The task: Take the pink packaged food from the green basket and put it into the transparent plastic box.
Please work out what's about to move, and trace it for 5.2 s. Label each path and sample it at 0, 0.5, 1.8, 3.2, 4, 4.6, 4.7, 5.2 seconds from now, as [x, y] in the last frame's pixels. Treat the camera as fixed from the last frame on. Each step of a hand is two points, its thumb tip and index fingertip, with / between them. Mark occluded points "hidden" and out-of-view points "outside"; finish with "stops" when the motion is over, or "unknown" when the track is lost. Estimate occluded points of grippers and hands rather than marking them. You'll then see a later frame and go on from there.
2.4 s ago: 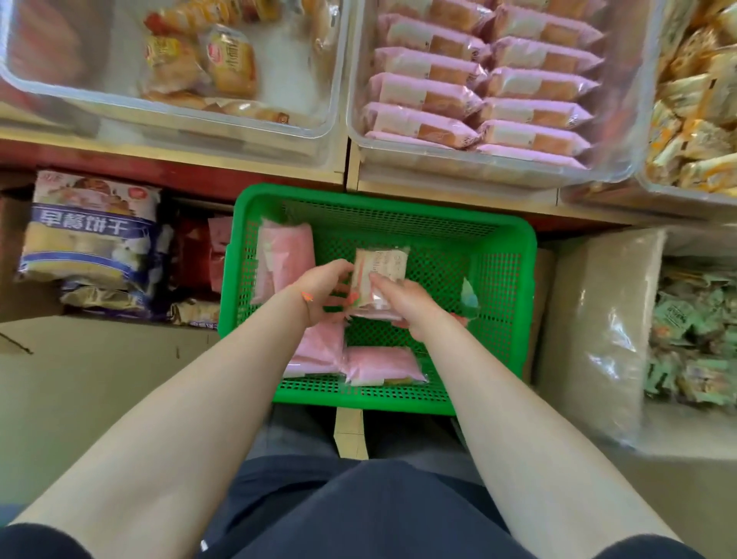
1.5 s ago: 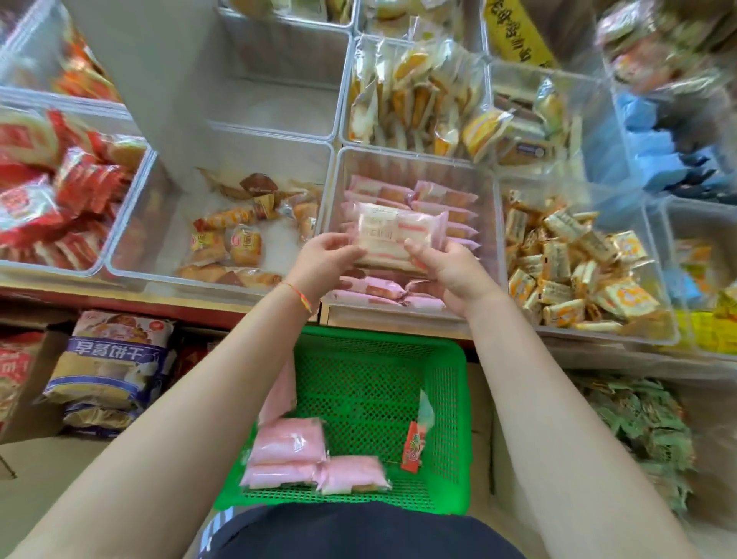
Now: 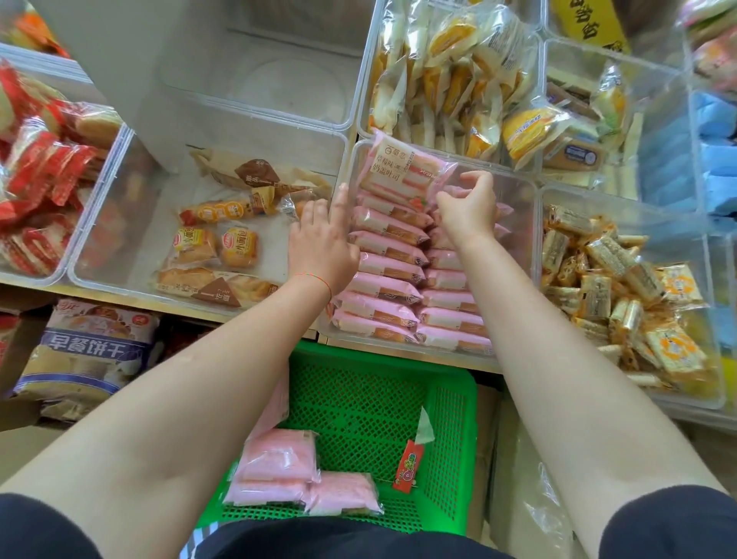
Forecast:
pink packaged cake: [278, 456] [278, 456] [327, 444] [417, 172] [400, 181] stops
pink packaged cake: [274, 403] [274, 403] [284, 394] [312, 392] [312, 392] [310, 397] [310, 398] [341, 452]
pink packaged cake: [267, 492] [267, 492] [336, 456] [361, 455] stops
left hand: [350, 242]/[337, 185] [295, 333]/[285, 353] [316, 452]/[298, 427] [388, 187]/[383, 170] [373, 311]/[373, 331] [297, 394]/[303, 395] [297, 394]/[302, 393] [326, 359]/[335, 393]
right hand: [444, 192]/[458, 181] [325, 376]/[328, 395] [335, 436]/[337, 437] [429, 185]/[436, 182] [388, 312]/[387, 332] [314, 424]/[335, 420] [324, 432]/[332, 438] [359, 434]/[363, 434]

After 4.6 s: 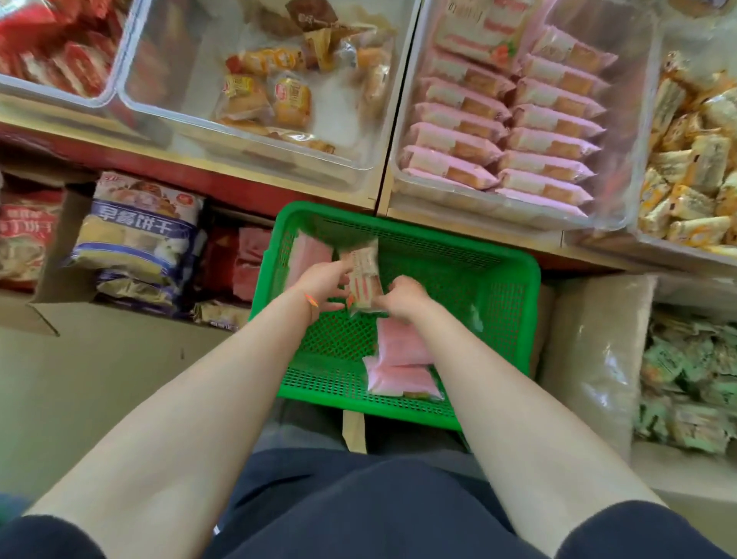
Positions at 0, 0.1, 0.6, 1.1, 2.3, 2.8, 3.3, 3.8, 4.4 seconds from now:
pink packaged cake: [363, 277] [362, 278] [418, 296] [505, 100] [488, 19] stops
pink packaged cake: [306, 256] [306, 256] [306, 256] [306, 256] [306, 256] [306, 256] [306, 251] [329, 272] [354, 277]
left hand: [352, 268]/[356, 274] [352, 269]/[355, 271] [401, 205]/[409, 244] [482, 81]/[475, 93] [407, 48]/[409, 74] [311, 200]/[309, 229] [332, 264]/[303, 248] [327, 285]/[312, 274] [316, 270]/[324, 270]
right hand: [367, 302]/[386, 303] [376, 313]/[384, 320] [450, 262]/[452, 265] [557, 92]/[539, 104] [525, 69]/[512, 77] [347, 266]/[346, 280] [326, 280]/[331, 277] [338, 292]/[360, 279] [347, 273]/[354, 281]

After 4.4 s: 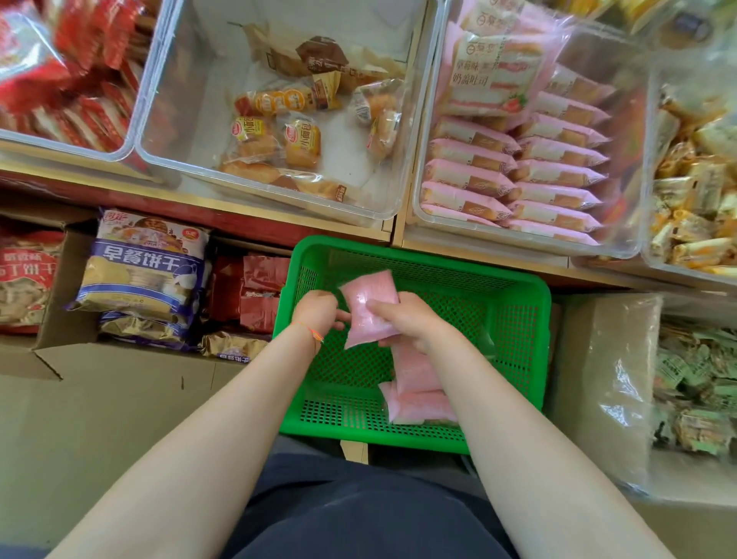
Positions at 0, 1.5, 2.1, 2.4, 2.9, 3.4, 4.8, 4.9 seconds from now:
pink packaged cake: [371, 307] [491, 98] [487, 108] [488, 92] stops
pink packaged cake: [415, 367] [415, 367] [415, 367] [415, 367] [428, 363] [433, 335] [497, 119] [501, 121]
left hand: [333, 303]/[339, 300] [457, 44]/[449, 53] [453, 65]/[440, 77] [486, 197]/[495, 221] [412, 345]/[407, 346] [421, 317]/[415, 334] [455, 98]/[447, 93] [455, 97]/[436, 81]
right hand: [365, 304]/[371, 310] [555, 78]/[561, 82] [565, 99]/[574, 91] [520, 211]/[505, 225] [456, 342]/[456, 348] [463, 328]/[458, 341] [547, 120]/[541, 116] [557, 115]/[557, 118]

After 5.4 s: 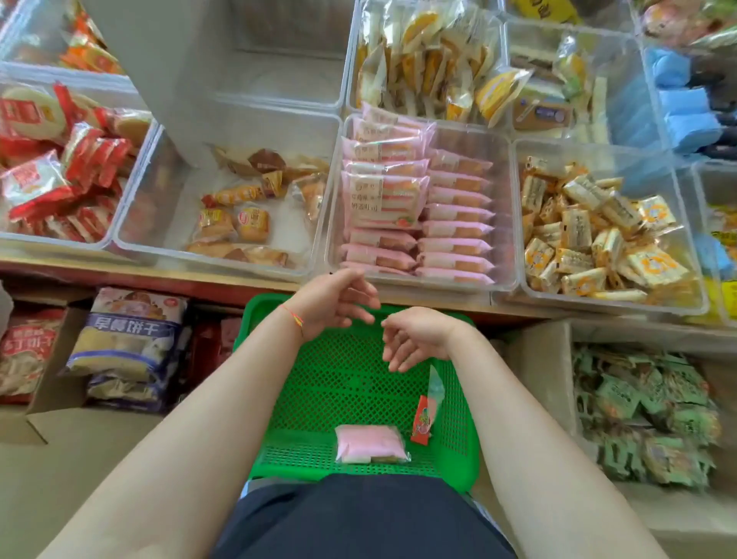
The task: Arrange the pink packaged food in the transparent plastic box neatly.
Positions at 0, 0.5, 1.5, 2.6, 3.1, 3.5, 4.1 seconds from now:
pink packaged cake: [389, 133] [389, 133] [389, 133] [389, 133] [389, 133] [376, 126] [382, 112]
pink packaged cake: [371, 444] [371, 445] [384, 221] [385, 233] stops
left hand: [365, 277]/[374, 297] [355, 418]/[351, 424] [343, 209]/[346, 204] [414, 196]/[391, 131] [408, 190]/[392, 140] [411, 177]/[404, 141] [411, 160]/[396, 128]
right hand: [385, 325]/[388, 342] [387, 423]/[388, 430] [423, 214]/[425, 208] [408, 145]/[402, 113] [432, 129]/[433, 135] [411, 123]/[405, 124] [408, 105]/[411, 110]

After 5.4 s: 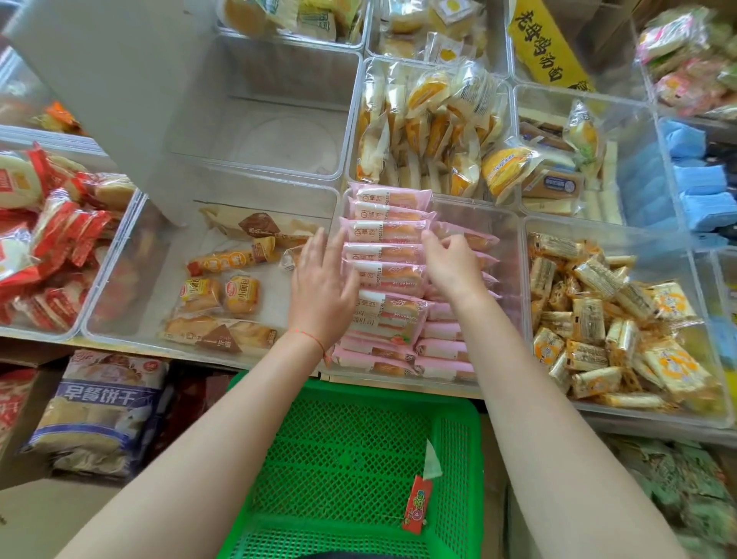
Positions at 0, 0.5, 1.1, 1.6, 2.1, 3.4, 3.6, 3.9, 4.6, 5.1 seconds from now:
pink packaged cake: [385, 316] [388, 300] [392, 311] [392, 318] [392, 318] [392, 318] [392, 318] [392, 318] [392, 318] [381, 316]
left hand: [352, 267]/[342, 227] [371, 312]/[367, 259] [384, 326]/[381, 250] [391, 326]/[388, 246] [415, 315]/[400, 223] [430, 306]/[428, 230] [436, 303]/[430, 232] [418, 329]/[419, 249] [377, 329]/[384, 243] [337, 300]/[332, 283]
right hand: [428, 231]/[429, 245] [411, 296]/[418, 295] [408, 300]/[430, 259] [420, 254]/[409, 243] [423, 233]/[417, 234] [432, 190]/[439, 171] [456, 230]/[451, 217] [427, 305]/[439, 270] [403, 288]/[428, 288] [405, 318]/[420, 306]

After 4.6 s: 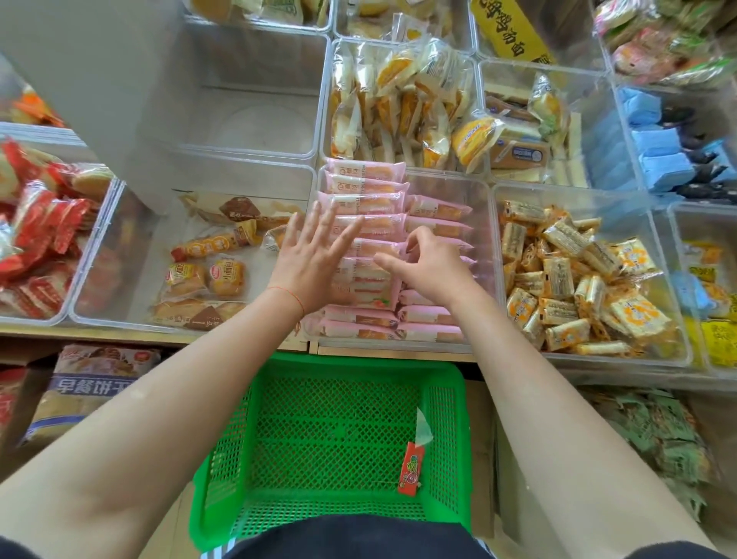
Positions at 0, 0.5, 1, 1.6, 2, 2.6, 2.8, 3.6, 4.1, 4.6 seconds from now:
pink packaged cake: [374, 248] [374, 248] [374, 248] [357, 248] stops
left hand: [358, 297]/[359, 212] [318, 270]/[312, 255] [319, 271]/[315, 274] [320, 236]/[322, 237] [319, 236]/[322, 238] [307, 230]/[311, 214] [310, 229]/[316, 214] [317, 209]/[319, 214] [307, 262]/[313, 262] [323, 263]/[315, 266]
right hand: [379, 252]/[403, 252] [384, 283]/[398, 272] [386, 284]/[394, 276] [392, 241]/[396, 237] [403, 240]/[406, 235] [407, 222]/[402, 220] [397, 221]/[392, 219] [406, 240]/[403, 240] [404, 297]/[400, 286] [397, 285]/[396, 277]

